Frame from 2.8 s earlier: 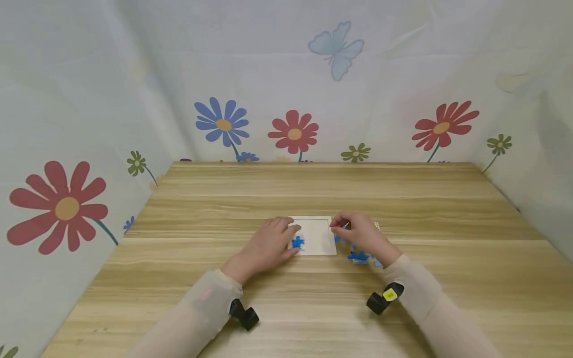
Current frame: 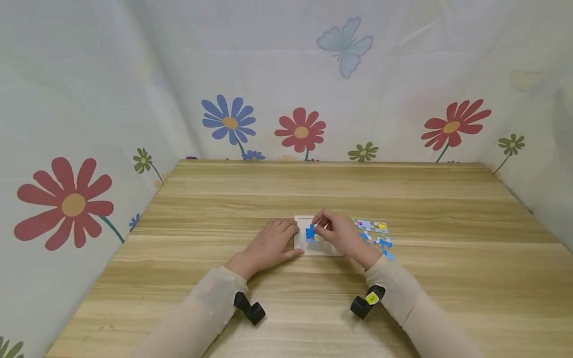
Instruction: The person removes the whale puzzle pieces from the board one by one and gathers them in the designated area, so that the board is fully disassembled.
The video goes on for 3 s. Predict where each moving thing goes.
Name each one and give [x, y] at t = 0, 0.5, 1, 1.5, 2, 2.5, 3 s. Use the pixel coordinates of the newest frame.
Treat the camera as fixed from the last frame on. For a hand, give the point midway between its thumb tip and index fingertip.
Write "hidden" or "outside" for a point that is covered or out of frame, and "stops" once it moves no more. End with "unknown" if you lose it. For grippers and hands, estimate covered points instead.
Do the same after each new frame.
blue corner puzzle piece: [311, 235] [326, 231] [338, 239] [347, 250] [352, 256] [351, 261] [351, 262]
right hand: [307, 226] [323, 222] [334, 229] [342, 238] [346, 245] [343, 251] [344, 250]

